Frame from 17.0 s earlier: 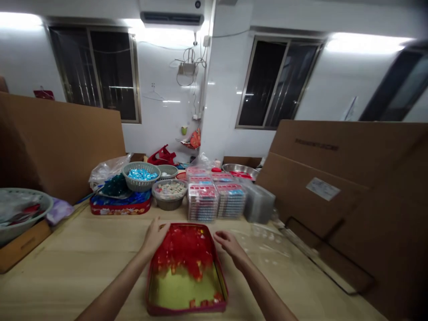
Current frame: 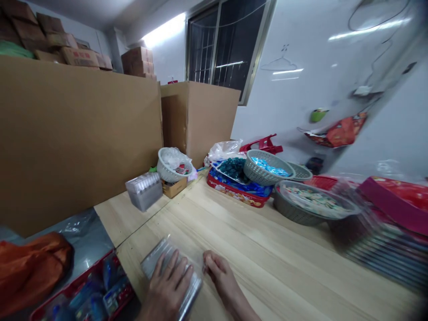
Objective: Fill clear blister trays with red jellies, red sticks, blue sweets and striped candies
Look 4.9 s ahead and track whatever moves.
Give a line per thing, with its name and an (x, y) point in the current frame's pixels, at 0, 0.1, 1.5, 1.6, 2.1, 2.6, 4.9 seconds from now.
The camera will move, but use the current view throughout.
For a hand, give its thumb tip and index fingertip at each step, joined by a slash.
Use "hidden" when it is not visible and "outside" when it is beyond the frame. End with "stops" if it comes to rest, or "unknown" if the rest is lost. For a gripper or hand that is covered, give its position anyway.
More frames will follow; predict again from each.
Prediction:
stack of empty clear blister trays: (171, 276) (168, 279) (153, 277) (149, 276) (149, 270) (152, 272) hidden
clear blister tray: (185, 256) (197, 247) (213, 209) stops
left hand: (190, 299)/(192, 270) (184, 295)/(189, 272) (157, 307)/(175, 267) (163, 287)/(173, 266) (164, 279)/(172, 265) (164, 284)/(172, 267) unknown
right hand: (208, 254)/(209, 265) (215, 246)/(216, 254) (173, 269)/(180, 278) (172, 267)/(178, 275) (178, 272)/(176, 274) (176, 267)/(178, 273) (191, 218)/(192, 217)

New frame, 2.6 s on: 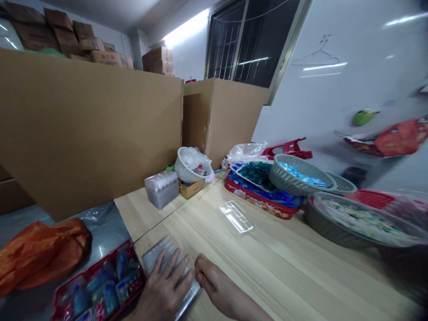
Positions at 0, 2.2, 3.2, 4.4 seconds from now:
stack of empty clear blister trays: (171, 275) hidden (168, 277) (218, 313)
clear blister tray: hidden hidden (183, 251) (207, 224)
right hand: (197, 274)/(199, 281) (210, 222)/(211, 221) (202, 252)/(204, 257) (280, 281)/(283, 285)

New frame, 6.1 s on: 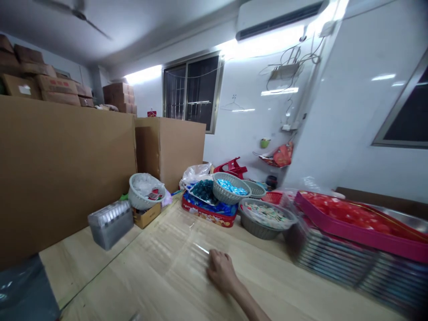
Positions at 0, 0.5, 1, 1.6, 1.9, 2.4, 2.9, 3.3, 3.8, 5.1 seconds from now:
clear blister tray: (194, 259) (205, 245) stops
clear blister tray: hidden hidden hidden hidden outside (197, 287) stops
right hand: (213, 269)/(209, 258) outside outside outside outside outside outside outside outside outside

